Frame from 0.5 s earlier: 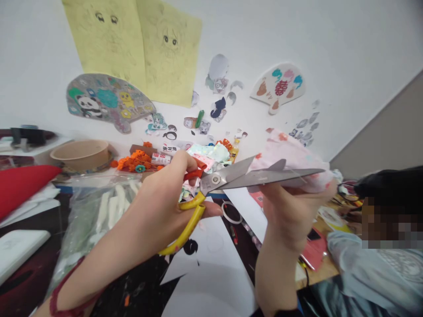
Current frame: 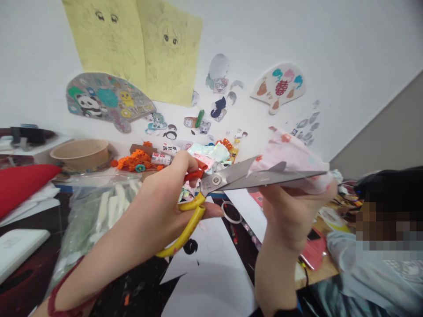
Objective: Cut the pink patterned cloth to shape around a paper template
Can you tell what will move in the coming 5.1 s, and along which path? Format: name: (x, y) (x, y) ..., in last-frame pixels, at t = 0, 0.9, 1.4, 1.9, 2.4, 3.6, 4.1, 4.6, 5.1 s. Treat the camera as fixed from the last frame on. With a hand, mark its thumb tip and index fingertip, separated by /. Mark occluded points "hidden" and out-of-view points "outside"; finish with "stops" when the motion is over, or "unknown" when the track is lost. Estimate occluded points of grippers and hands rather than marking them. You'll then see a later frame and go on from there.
scissors with yellow and red handles: (216, 180) (218, 184) (218, 185) (219, 187) (218, 189) (218, 189) (200, 172) (186, 154) (181, 151)
pink patterned cloth: (293, 156) (296, 162) (299, 164) (301, 165) (301, 169) (298, 168) (293, 157) (234, 170) (231, 169)
white paper template: (284, 175) (286, 178) (287, 182) (287, 182) (286, 186) (282, 187) (279, 181) (230, 182) (228, 180)
left hand: (222, 201)/(195, 179) (220, 200)/(193, 184) (220, 203)/(191, 187) (219, 201)/(188, 188) (220, 209)/(190, 189) (218, 212)/(190, 186) (203, 196)/(185, 178) (218, 179)/(188, 165) (215, 181)/(185, 167)
right hand: (250, 173)/(272, 162) (250, 176)/(285, 159) (253, 180)/(282, 169) (255, 181)/(287, 163) (255, 186)/(279, 172) (255, 188)/(279, 174) (251, 183)/(270, 180) (209, 192)/(222, 190) (210, 193)/(225, 191)

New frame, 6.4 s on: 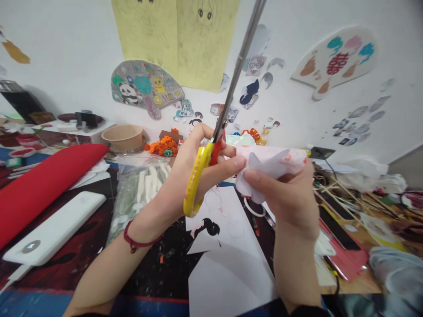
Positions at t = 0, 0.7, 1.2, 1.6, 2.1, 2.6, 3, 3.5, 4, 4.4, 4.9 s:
scissors with yellow and red handles: (218, 130) (233, 136) (228, 135) (225, 134) (222, 134) (210, 122) (160, 101) (216, 128) (229, 130) (251, 156) (253, 159)
pink patterned cloth: (274, 157) (321, 144) (349, 154) (281, 145) (276, 147) (266, 153) (295, 152) (278, 154) (317, 155) (341, 157) (340, 159)
white paper template: (263, 171) (308, 159) (336, 159) (276, 158) (269, 161) (258, 164) (274, 159) (263, 162) (305, 156) (334, 158) (330, 159)
right hand: (240, 175)/(251, 155) (284, 151)/(293, 146) (309, 145)/(323, 143) (251, 153)/(260, 148) (244, 155)/(255, 156) (234, 165)/(244, 161) (249, 156)/(260, 152) (238, 159)/(251, 152) (274, 144)/(284, 147) (295, 142)/(312, 138) (288, 148)/(303, 143)

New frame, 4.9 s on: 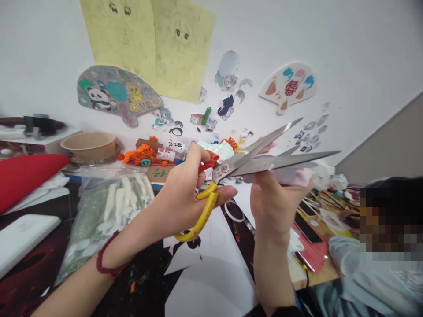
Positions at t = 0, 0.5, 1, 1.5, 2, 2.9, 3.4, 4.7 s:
pink patterned cloth: (288, 167) (290, 170) (297, 178) (303, 180) (307, 181) (306, 162) (301, 158) (300, 161)
white paper template: (282, 167) (284, 171) (289, 173) (296, 176) (299, 176) (304, 177) (298, 173) (298, 177)
left hand: (232, 186)/(212, 169) (232, 187)/(212, 170) (231, 186)/(211, 172) (230, 187)/(210, 174) (226, 186)/(209, 175) (224, 188)/(206, 174) (224, 192)/(206, 170) (227, 193)/(208, 170)
right hand: (251, 158)/(262, 154) (252, 162)/(279, 154) (253, 163)/(266, 165) (260, 164)/(276, 170) (259, 166)/(282, 167) (262, 170)/(281, 165) (261, 167)/(277, 162) (259, 166)/(276, 165)

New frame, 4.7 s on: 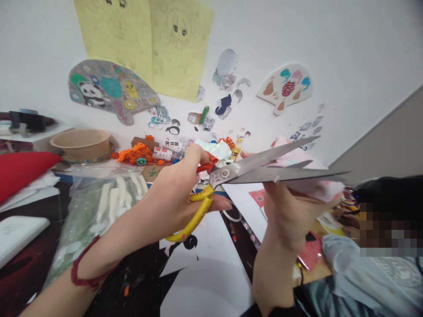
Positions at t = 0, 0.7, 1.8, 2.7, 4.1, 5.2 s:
scissors with yellow and red handles: (223, 174) (226, 175) (207, 154) (192, 143) (206, 158) (164, 140)
pink patterned cloth: (299, 162) (305, 164) (299, 161) (232, 163) (220, 180) (212, 185)
white paper template: (297, 178) (302, 181) (288, 173) (229, 169) (224, 174) (211, 166)
left hand: (224, 194)/(206, 170) (223, 194)/(204, 174) (218, 166)/(198, 161) (216, 166)/(186, 157) (220, 188)/(198, 164) (210, 162)/(178, 147)
right hand: (257, 167)/(275, 166) (257, 169)/(288, 165) (256, 166)/(267, 167) (210, 172)/(217, 169) (217, 178)/(221, 181) (221, 172)/(230, 166)

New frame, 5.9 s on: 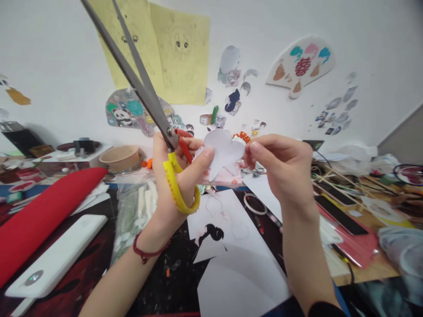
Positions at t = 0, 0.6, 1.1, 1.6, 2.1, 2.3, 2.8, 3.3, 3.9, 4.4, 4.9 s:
scissors with yellow and red handles: (170, 134) (175, 133) (190, 138) (190, 141) (190, 144) (191, 145) (192, 139) (195, 141) (215, 152) (213, 146) (179, 131)
pink patterned cloth: (226, 173) (218, 171) (231, 170) (236, 180) (235, 184) (237, 183) (252, 181) (239, 181) (221, 180) (218, 170) (212, 138)
white paper template: (222, 153) (222, 157) (230, 160) (232, 170) (231, 175) (232, 175) (239, 168) (234, 164) (222, 170) (219, 163) (229, 147)
left hand: (222, 146)/(189, 144) (225, 154)/(189, 139) (235, 161)/(200, 145) (231, 156)/(202, 146) (231, 157)/(201, 147) (231, 157)/(200, 149) (220, 143)/(198, 145) (230, 164)/(201, 151) (219, 177)/(198, 155) (218, 175)/(198, 153) (206, 141)/(171, 138)
right hand: (246, 146)/(246, 150) (221, 160)/(223, 160) (226, 160)/(228, 159) (223, 164)/(227, 162) (222, 164)/(224, 163) (223, 160)/(227, 160) (244, 150)/(249, 146) (247, 146)/(248, 146) (231, 171)/(230, 166) (225, 165)/(226, 168) (223, 160)/(227, 162)

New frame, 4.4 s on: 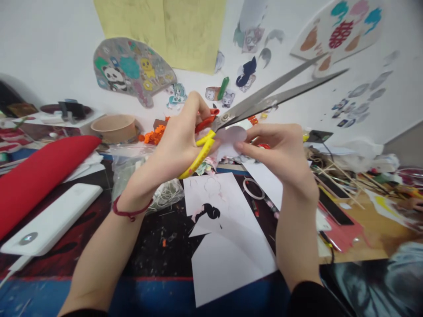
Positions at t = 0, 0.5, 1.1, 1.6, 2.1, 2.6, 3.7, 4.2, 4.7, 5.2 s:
scissors with yellow and red handles: (225, 118) (187, 83) (209, 106) (223, 114) (209, 108) (219, 110) (238, 116) (260, 142) (266, 147) (266, 147)
pink patterned cloth: (226, 148) (227, 105) (266, 105) (281, 107) (338, 88) (313, 103) (316, 98) (343, 101) (363, 106) (372, 104)
white paper template: (229, 140) (244, 121) (268, 118) (267, 130) (299, 120) (281, 127) (333, 122) (348, 137) (369, 147) (377, 150)
left hand: (226, 154)/(206, 124) (224, 102)/(175, 96) (257, 135)/(206, 120) (254, 143)/(214, 128) (245, 125)/(216, 124) (267, 137)/(212, 126) (256, 130)/(233, 131) (276, 158)/(239, 141) (277, 167)/(239, 145) (265, 162)/(242, 143)
right hand: (235, 143)/(237, 147) (234, 137)/(238, 140) (245, 130)/(248, 132) (240, 143)/(248, 141) (260, 128)/(272, 122) (243, 137)/(255, 124) (279, 119)/(285, 132) (293, 120)/(323, 108) (318, 119)/(346, 113) (326, 119)/(349, 117)

